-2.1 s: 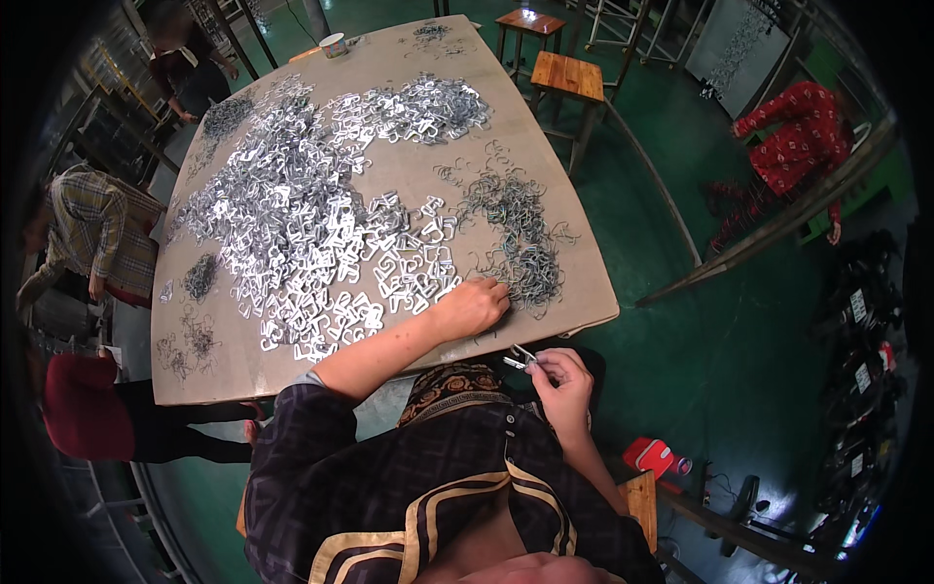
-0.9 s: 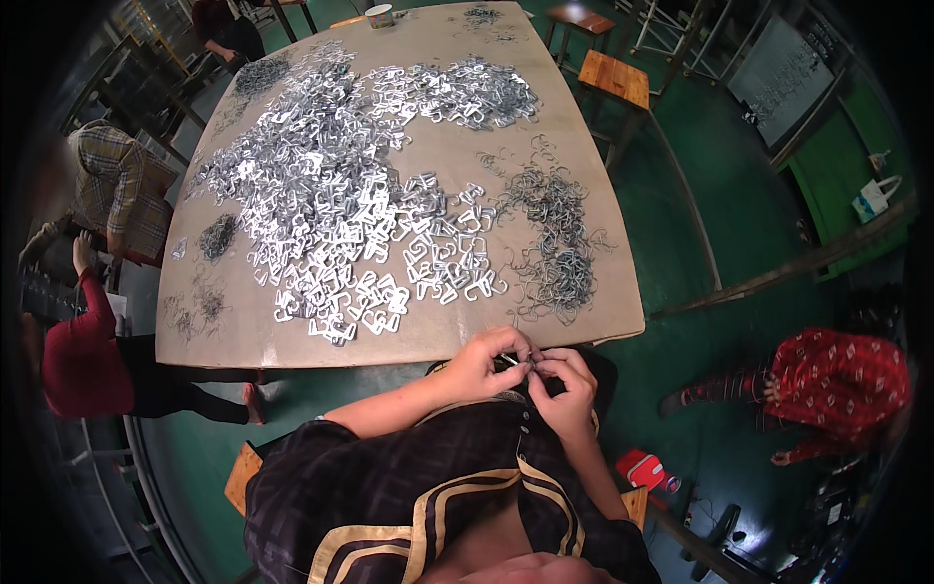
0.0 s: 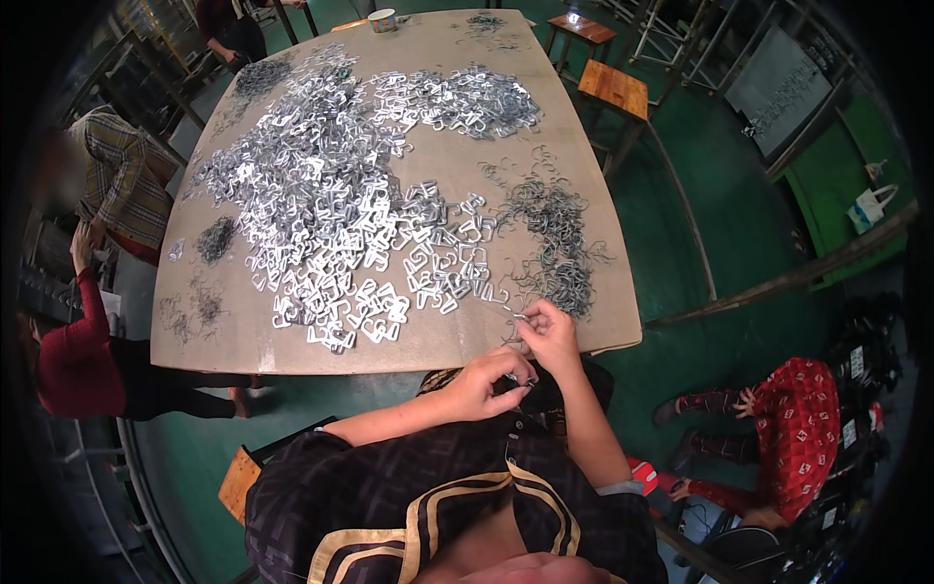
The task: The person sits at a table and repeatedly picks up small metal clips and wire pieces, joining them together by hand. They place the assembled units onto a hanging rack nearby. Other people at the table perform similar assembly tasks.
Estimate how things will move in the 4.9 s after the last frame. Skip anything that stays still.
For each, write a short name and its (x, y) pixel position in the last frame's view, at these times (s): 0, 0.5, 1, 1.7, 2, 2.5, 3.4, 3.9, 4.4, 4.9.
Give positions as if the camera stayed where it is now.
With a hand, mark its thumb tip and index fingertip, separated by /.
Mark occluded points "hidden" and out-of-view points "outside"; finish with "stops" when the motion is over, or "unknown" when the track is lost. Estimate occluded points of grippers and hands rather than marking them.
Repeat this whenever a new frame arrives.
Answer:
chain of linked metal clips and wires: (518, 381) (525, 381) (536, 377) (549, 374) (541, 373) (538, 374) (529, 384) (520, 384) (521, 371) (538, 371)
silver metal clip: (512, 312) (540, 341) (543, 361) (558, 372) (552, 369) hidden hidden hidden hidden hidden
silver metal clip: (493, 295) (493, 295) (493, 295) (493, 295) (493, 295) (493, 295) (493, 295) (499, 289) (545, 339) (550, 361)
left hand: (525, 391)/(519, 384) (530, 392)/(527, 383) (536, 385)/(534, 375) (527, 296)/(525, 292) (515, 297)/(515, 290) (533, 372)/(532, 363) (535, 388)/(532, 382) (528, 388)/(525, 383) (531, 377)/(528, 370) (526, 369)/(529, 362)
right hand: (518, 322)/(523, 320) (553, 336)/(552, 326) (553, 368)/(553, 364) (564, 376)/(567, 375) (558, 375)/(561, 372) (542, 380)/(550, 374) (535, 339)/(539, 321) (495, 301)/(496, 280) (554, 346)/(556, 338) (553, 372)/(557, 371)

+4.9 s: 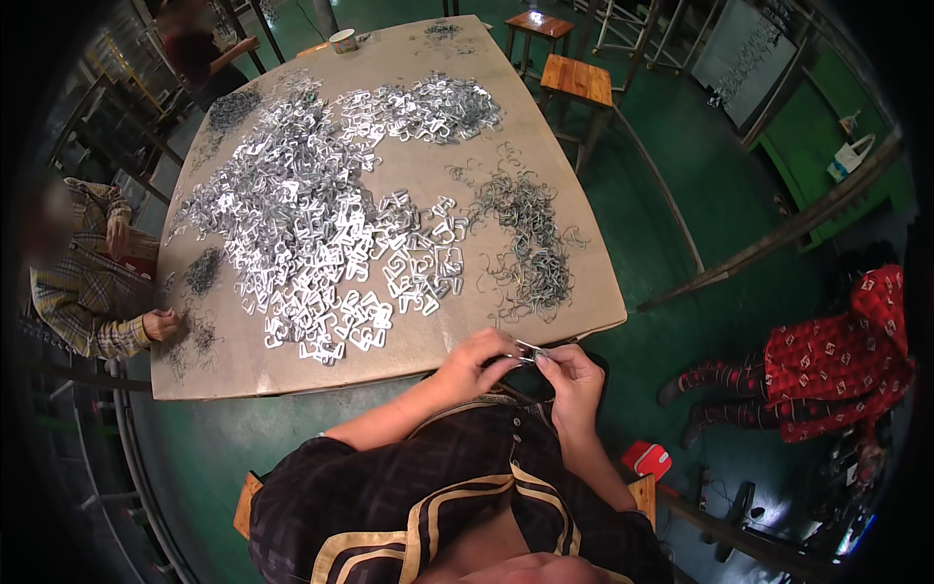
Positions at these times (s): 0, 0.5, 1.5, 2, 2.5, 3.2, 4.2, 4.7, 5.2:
chain of linked metal clips and wires: (522, 359) (527, 366) (518, 367) (519, 364) (512, 367) (505, 374) (513, 363) (525, 363) (534, 363)
silver metal clip: hidden hidden hidden hidden hidden (495, 287) (528, 339) (532, 347) (541, 355)
left hand: (511, 360)/(513, 352) (474, 286)/(470, 284) (469, 306)/(465, 294) (511, 363)/(504, 354) (511, 371)/(508, 364) (518, 382)/(515, 375) (523, 368)/(517, 361) (513, 355)/(512, 350) (488, 278)/(488, 275)
right hand: (538, 359)/(542, 357) (545, 370)/(549, 364) (532, 368)/(535, 362) (526, 367)/(530, 360) (541, 363)/(539, 357) (494, 293)/(492, 279) (537, 349)/(542, 349) (540, 357)/(545, 355) (548, 366)/(555, 360)

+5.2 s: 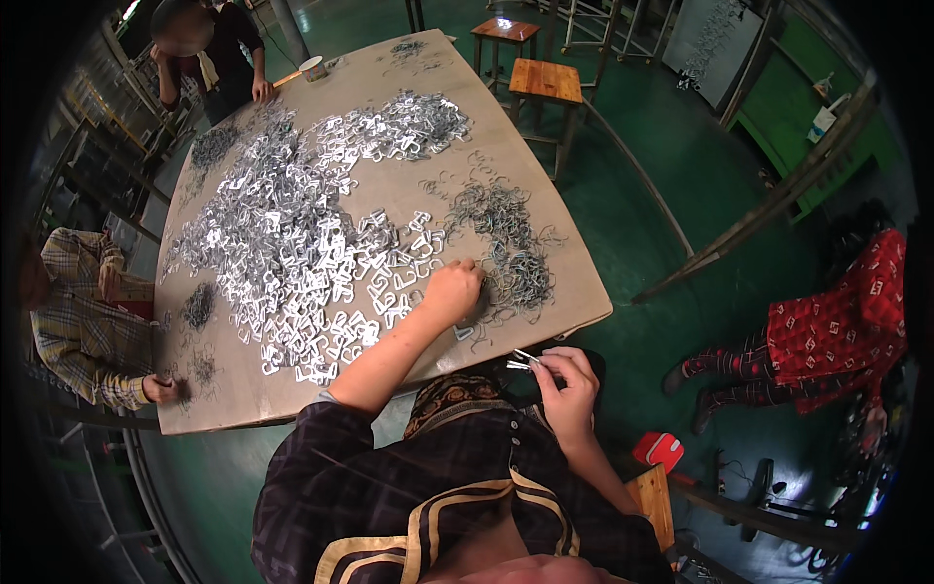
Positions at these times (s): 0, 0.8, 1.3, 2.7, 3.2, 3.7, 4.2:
chain of linked metal clips and wires: (521, 365) (519, 367) (511, 381) (502, 378) (512, 364) stops
silver metal clip: (464, 331) (464, 331) (464, 331) (521, 289) (516, 339) (528, 353) (519, 357)
left hand: (471, 287)/(471, 283) (513, 372)/(511, 364) (506, 386)/(504, 384) (504, 385)/(504, 381) (507, 372)/(506, 364) (494, 324)/(495, 315) (490, 298)/(488, 295)
right hand: (535, 366)/(541, 360) (522, 370)/(526, 363) (517, 351)/(519, 345) (511, 289)/(509, 292) (523, 347)/(525, 351) (533, 363)/(538, 360) (526, 366)/(532, 363)

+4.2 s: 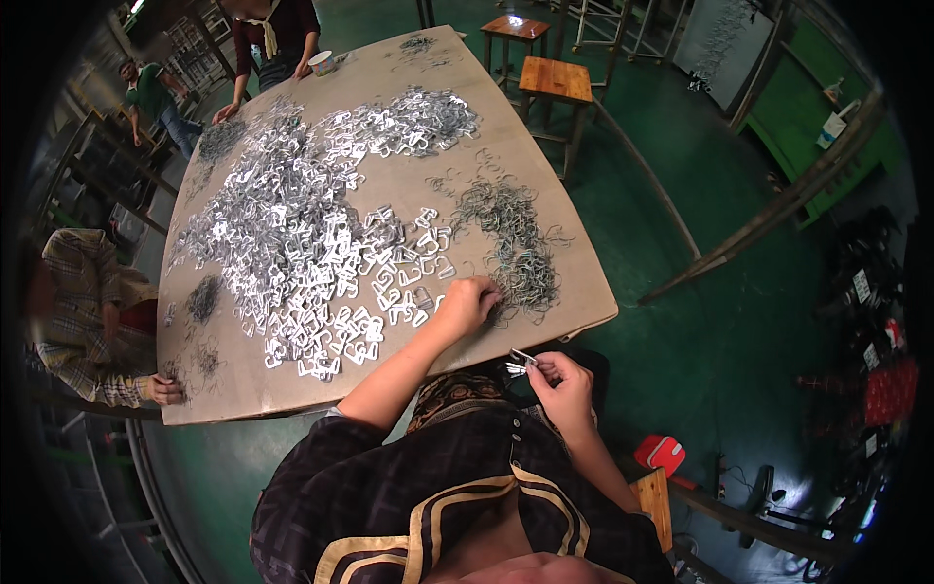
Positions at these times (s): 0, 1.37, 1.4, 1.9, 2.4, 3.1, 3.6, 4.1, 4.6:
chain of linked metal clips and wires: (518, 368) (489, 369) (489, 369) (489, 373) (490, 369) (501, 360) (515, 359) stops
silver metal clip: (449, 305) (449, 305) (449, 305) (467, 293) (473, 298) (503, 337) (526, 346) stops
left hand: (496, 296)/(494, 293) (497, 372)/(496, 366) (497, 372)/(497, 367) (496, 373)/(495, 368) (496, 369)/(495, 365) (502, 364)/(499, 356) (481, 271)/(482, 264) stops
right hand: (530, 366)/(536, 363) (496, 321)/(492, 305) (490, 317)/(484, 299) (473, 302)/(475, 289) (482, 300)/(481, 289) (515, 341)/(514, 326) (538, 354)/(538, 343) stops

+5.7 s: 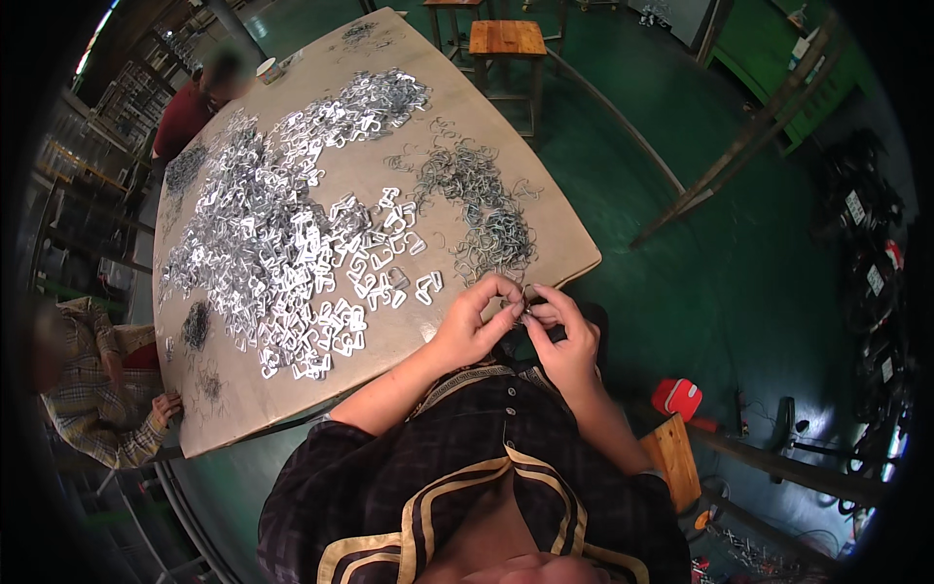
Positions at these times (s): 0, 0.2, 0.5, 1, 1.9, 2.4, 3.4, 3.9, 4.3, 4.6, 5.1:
chain of linked metal clips and wires: (521, 314) (517, 324) (497, 342) (493, 344) (499, 332) (526, 324) (523, 327) (603, 344) (804, 438) hidden hidden
silver metal clip: (432, 282) (432, 282) (432, 282) (436, 282) (508, 311) (526, 315) (536, 313) (650, 289) hidden hidden hidden
left hand: (516, 310)/(516, 304) (514, 329)/(512, 318) (502, 349)/(500, 340) (493, 350)/(491, 345) (503, 340)/(503, 330) (489, 229)/(490, 223) (525, 312)/(522, 303) (536, 275)/(537, 255) (520, 281)/(521, 270) stops
right hand: (528, 317)/(535, 287) (524, 328)/(528, 299) (511, 306)/(511, 284) (444, 286)/(444, 272) (521, 316)/(524, 314) (536, 322)/(540, 319) (535, 317)/(541, 312) (630, 289)/(644, 289) (878, 392)/(879, 398) unknown

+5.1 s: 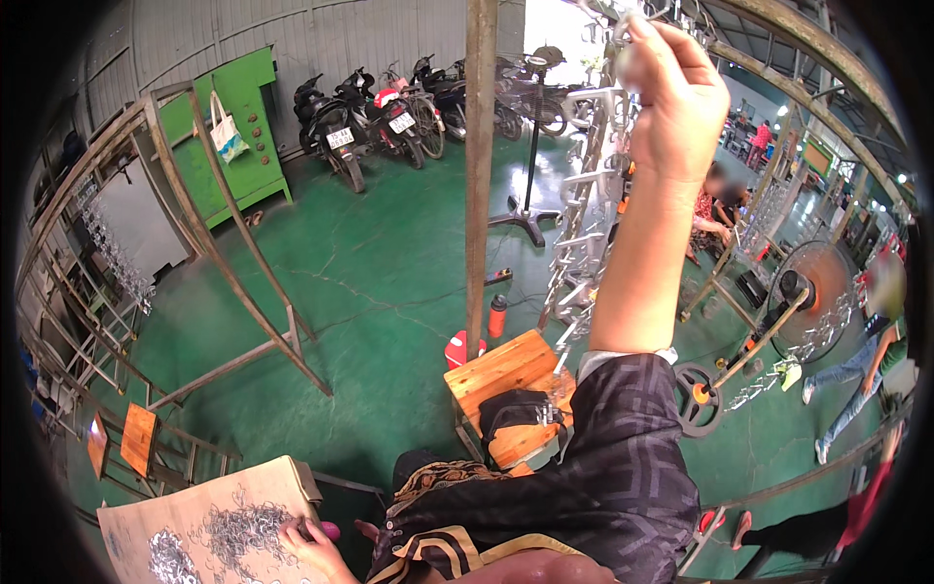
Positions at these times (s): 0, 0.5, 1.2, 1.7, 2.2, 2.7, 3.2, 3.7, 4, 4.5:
chain of linked metal clips and wires: (587, 234) (668, 244) (709, 232) (710, 216) (718, 205) (734, 205) hidden hidden hidden hidden
silver metal clip: (609, 18) (730, 91) (759, 72) (755, 52) (756, 54) (762, 56) hidden hidden hidden hidden
left hand: (305, 525)/(297, 522) (306, 526)/(298, 524) (306, 527)/(299, 524) (305, 527)/(298, 524) (303, 530)/(297, 527) (303, 530)/(299, 527) (306, 530)/(300, 527) (343, 534)/(337, 533) (338, 571)/(330, 573) (315, 581)/(303, 582)
right hand: (631, 31)/(638, 26) (739, 98)/(739, 100) (760, 75)/(762, 79) (758, 54)/(760, 57) (761, 56)/(762, 59) (764, 56)/(769, 62) unknown

